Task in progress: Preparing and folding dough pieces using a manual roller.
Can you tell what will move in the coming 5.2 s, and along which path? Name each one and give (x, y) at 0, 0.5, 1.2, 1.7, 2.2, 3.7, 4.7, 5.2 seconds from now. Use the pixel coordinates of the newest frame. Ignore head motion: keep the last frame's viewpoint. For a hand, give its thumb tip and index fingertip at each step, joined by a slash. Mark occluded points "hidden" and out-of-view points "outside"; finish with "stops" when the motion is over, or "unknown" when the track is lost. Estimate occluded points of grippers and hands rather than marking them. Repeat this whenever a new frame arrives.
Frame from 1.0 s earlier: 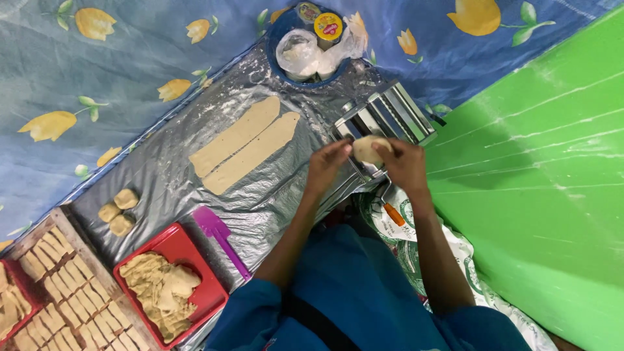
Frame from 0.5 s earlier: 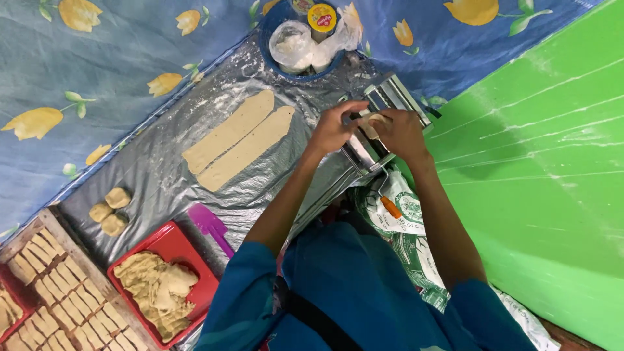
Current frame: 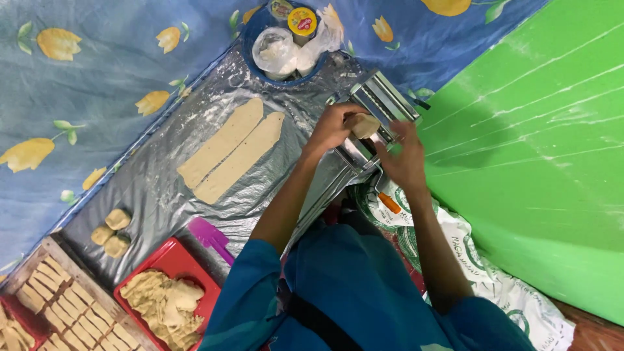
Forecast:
flattened dough piece: (365, 126) (363, 127) (369, 125) (359, 123) (359, 126) (334, 142) (327, 147) (328, 140)
roller crank with orange handle: (387, 201) (370, 207) (432, 174) (403, 176) (370, 212) (382, 203) (377, 186) (404, 180)
left hand: (361, 118)/(369, 113) (358, 119)/(365, 114) (368, 110)/(373, 110) (342, 116)/(332, 135) (318, 130)/(337, 128) (318, 151)/(316, 152) (306, 162)/(306, 161) (305, 157)/(307, 155)
right hand: (376, 142)/(393, 124) (358, 208)/(373, 218) (419, 177)/(436, 189) (400, 183)/(403, 182) (359, 219)/(378, 233) (371, 206)/(396, 220) (369, 189)/(387, 200) (394, 185)/(416, 200)

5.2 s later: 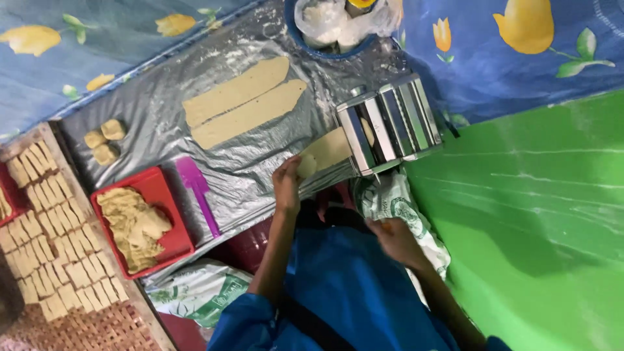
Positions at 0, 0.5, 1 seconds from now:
roller crank with orange handle: (382, 225) (407, 185) (377, 213)
left hand: (297, 159)/(301, 156) (301, 158)/(305, 154) (284, 166)/(286, 163)
right hand: (371, 222)/(385, 246) (403, 196)/(410, 200) (369, 213)/(387, 228)

